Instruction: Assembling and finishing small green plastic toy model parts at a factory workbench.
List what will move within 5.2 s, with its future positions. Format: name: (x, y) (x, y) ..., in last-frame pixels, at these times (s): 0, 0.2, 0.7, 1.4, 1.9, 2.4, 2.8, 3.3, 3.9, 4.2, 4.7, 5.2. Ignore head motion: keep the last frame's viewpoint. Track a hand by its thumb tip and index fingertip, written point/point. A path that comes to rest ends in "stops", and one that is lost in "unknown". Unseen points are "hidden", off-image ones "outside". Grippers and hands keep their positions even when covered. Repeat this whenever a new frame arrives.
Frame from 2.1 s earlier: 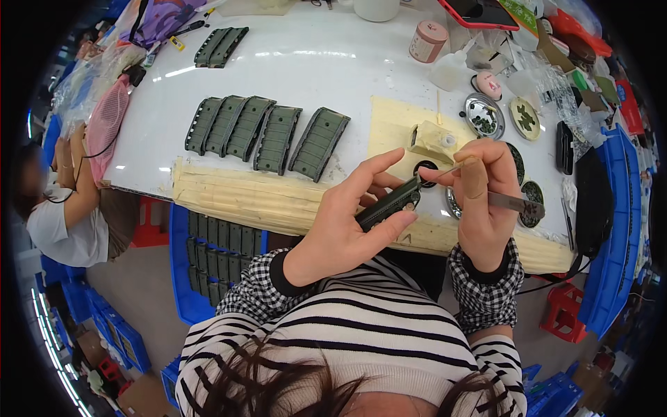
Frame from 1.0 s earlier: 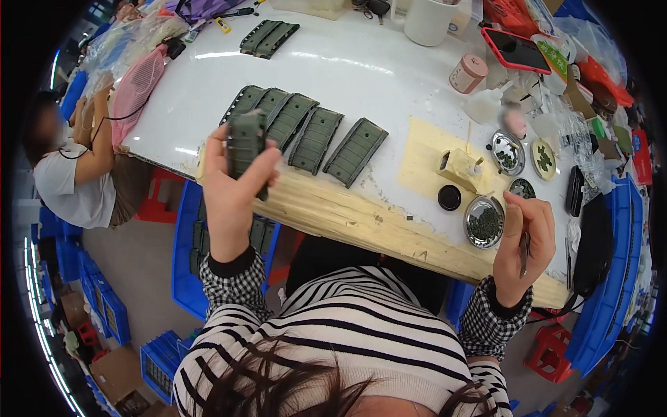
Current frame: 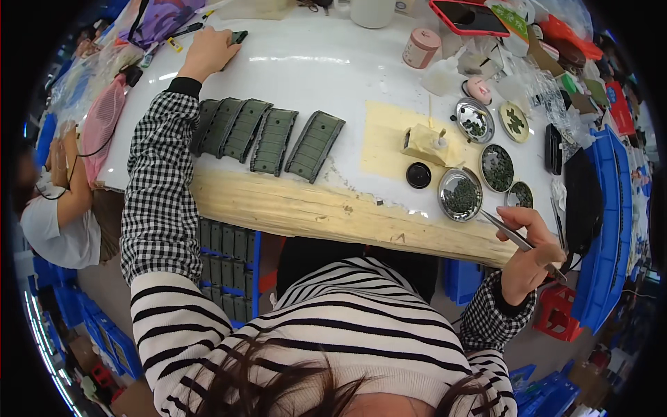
green plastic tank hull: (238, 38) (246, 32) (357, 173) (402, 222) (403, 223) (402, 224) (384, 204) (362, 187) (365, 180) (365, 181) (365, 182) (367, 188)
metal tweezers: (521, 244) (501, 228) (492, 206) (458, 251) (480, 213) (479, 216) (500, 208) (467, 195) (471, 222) (470, 217) (468, 223) (465, 240)
left hand: (237, 42)/(221, 44) (244, 38)/(228, 53) (355, 149)/(359, 126) (397, 187)/(410, 205) (397, 179)/(403, 213) (394, 181)/(403, 213) (389, 192)/(380, 140) (364, 184)/(369, 154) (366, 174)/(369, 154) unknown
right hand: (556, 246)/(501, 210) (482, 214)/(485, 195) (467, 198)/(465, 192) (418, 239)/(424, 210) (456, 209)/(437, 202) (450, 210)/(433, 203) (479, 193)/(460, 188) (438, 182)/(433, 174) (449, 208)/(431, 199) (446, 205)/(430, 196) (437, 210)/(425, 199) (431, 225)/(424, 209)

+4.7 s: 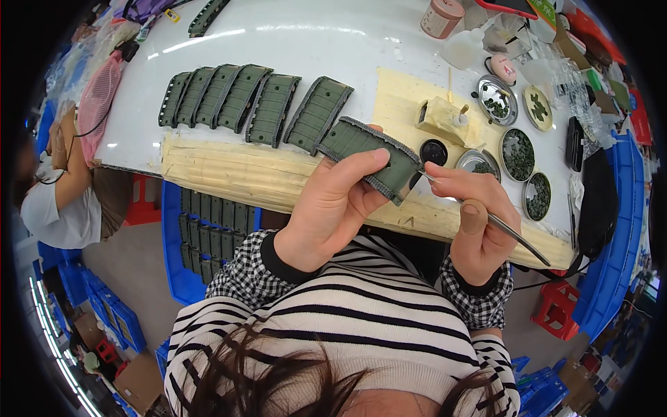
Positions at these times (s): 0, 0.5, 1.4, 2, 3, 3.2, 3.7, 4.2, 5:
green plastic tank hull: (371, 158) (373, 166) (382, 175) (382, 175) (383, 174) (389, 164) (366, 103) (370, 104) (385, 167)
metal tweezers: (487, 215) (483, 234) (484, 266) (481, 264) (481, 263) (508, 252) (524, 232) (524, 224) (507, 190)
left hand: (373, 151)/(381, 131) (374, 159)/(383, 135) (385, 171)/(399, 141) (383, 167)/(397, 143) (384, 167)/(400, 142) (385, 154)/(406, 126) (307, 85)/(388, 96) (319, 88)/(382, 94) (391, 169)/(390, 118)
right hand: (453, 197)/(439, 182) (444, 213)/(438, 195) (435, 267)/(440, 231) (433, 261)/(435, 224) (436, 259)/(438, 224) (479, 252)/(476, 218) (530, 243)/(490, 196) (521, 213)/(493, 184) (481, 178)/(476, 174)

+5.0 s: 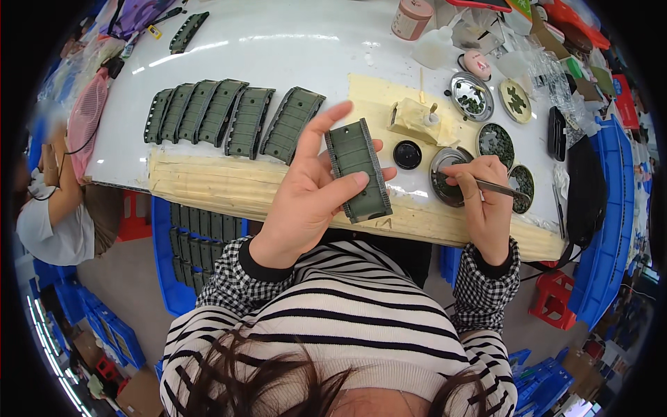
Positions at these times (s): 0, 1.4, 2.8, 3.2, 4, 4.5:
green plastic tank hull: (357, 171) (371, 181) (334, 153) (331, 146) (350, 152) (364, 156)
metal tweezers: (486, 185) (473, 230) (460, 178) (470, 181) (466, 235) (464, 237)
left hand: (363, 172)/(361, 123) (376, 163)/(391, 171) (304, 138)/(306, 96) (297, 132)/(317, 100) unknown
right hand: (458, 175)/(453, 172) (442, 222)/(422, 194) (432, 161)/(422, 155) (447, 166)/(430, 161) (458, 220)/(417, 199) (446, 225)/(413, 201)

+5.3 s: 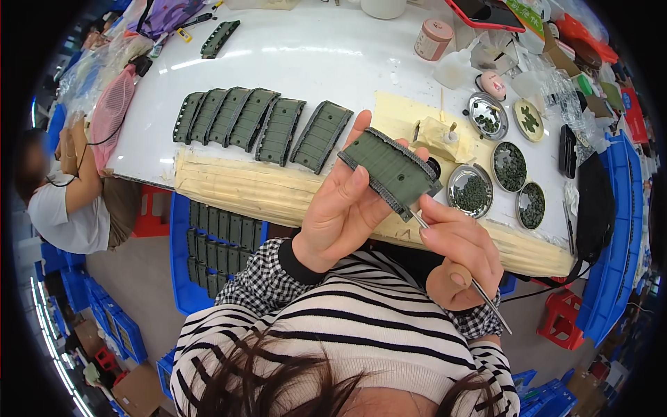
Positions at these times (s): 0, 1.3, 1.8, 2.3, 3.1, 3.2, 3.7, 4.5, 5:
green plastic tank hull: (389, 172) (395, 120) (403, 124) (416, 154) (413, 157) (413, 157) (408, 160) (391, 189) (382, 194)
metal tweezers: (466, 272) (500, 269) (498, 256) (491, 255) (487, 261) (487, 261) (512, 254) (513, 153) (501, 152)
left hand: (361, 162)/(368, 113) (352, 108)/(401, 113) (355, 110)/(402, 113) (380, 122)/(410, 94) (376, 123)/(412, 98) (377, 122)/(412, 99) (372, 134)/(398, 106) (366, 184)/(378, 156) (371, 188)/(397, 169)
right hand: (427, 260)/(425, 227) (495, 285)/(475, 212) (498, 269)/(477, 202) (467, 272)/(465, 209) (448, 274)/(454, 217) (447, 273)/(454, 217) (503, 246)/(486, 213) (508, 158)/(511, 160) (512, 157)/(515, 155)

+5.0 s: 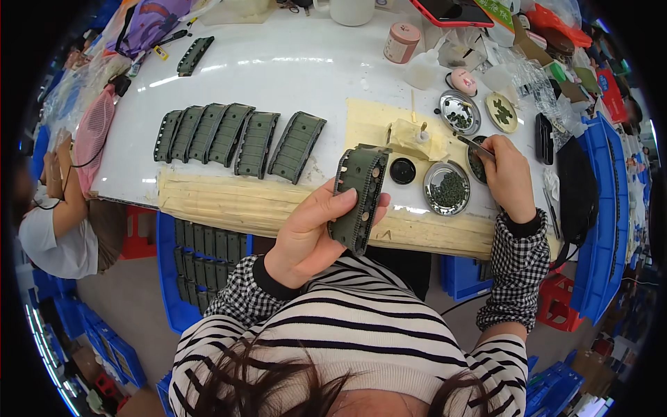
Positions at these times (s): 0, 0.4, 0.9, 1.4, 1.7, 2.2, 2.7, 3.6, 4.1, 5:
green plastic tank hull: (359, 198) (363, 203) (377, 213) (369, 204) (376, 199) (384, 203) (384, 205) (380, 198) (375, 199) (375, 206)
metal tweezers: (476, 147) (535, 190) (440, 237) (403, 264) (439, 229) (426, 232) (426, 249) (520, 184) (529, 197) (416, 262)
left hand: (347, 193)/(371, 172) (367, 195)/(377, 156) (373, 182)/(392, 190) (374, 188)/(381, 202) (382, 201)/(365, 140) (387, 217)/(390, 165) (385, 219)/(389, 168) (382, 207)/(384, 161) (379, 202)/(368, 141) (386, 192)/(394, 204)
right hand: (487, 151)/(490, 148) (497, 172)/(504, 171) (388, 201)/(392, 182) (408, 218)/(395, 197) (420, 189)/(427, 177) (421, 186)/(426, 174) (417, 197)/(418, 179) (513, 183)/(516, 187) (523, 188)/(525, 188) (409, 212)/(407, 195)

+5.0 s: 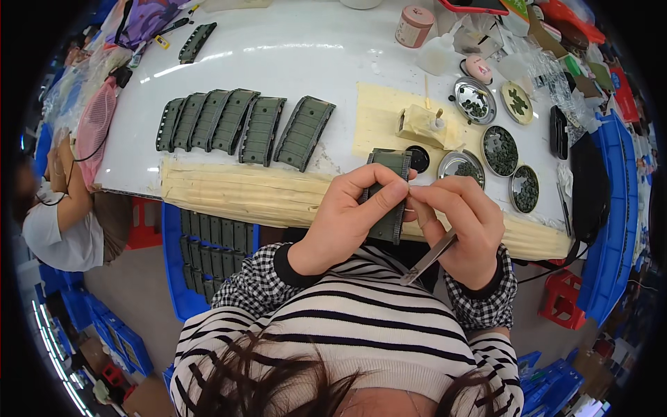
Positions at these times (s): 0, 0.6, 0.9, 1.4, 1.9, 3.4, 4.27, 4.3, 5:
green plastic tank hull: (388, 196) (394, 200) (395, 198) (398, 199) (404, 193) (373, 194) hidden hidden (372, 176)
metal tweezers: (429, 257) (417, 241) (411, 243) (420, 257) (465, 262) (451, 135) (506, 185) (506, 185) (455, 143)
thin glue applicator stick: (439, 114) (439, 114) (439, 114) (439, 114) (439, 114) (440, 113) (431, 156) (431, 156) (441, 119)
left hand: (399, 182)/(408, 195) (396, 215)/(407, 152) (395, 213)/(406, 150) (400, 212)/(412, 150) (400, 207)/(412, 147) (361, 161)/(394, 148) unknown
right hand: (423, 204)/(423, 187) (418, 190)/(423, 174) (417, 189)/(422, 174) (421, 202)/(418, 177) (421, 212)/(433, 184) (446, 120)/(451, 108) (452, 148)/(443, 144) (452, 148)/(444, 143) (454, 122)/(457, 115)

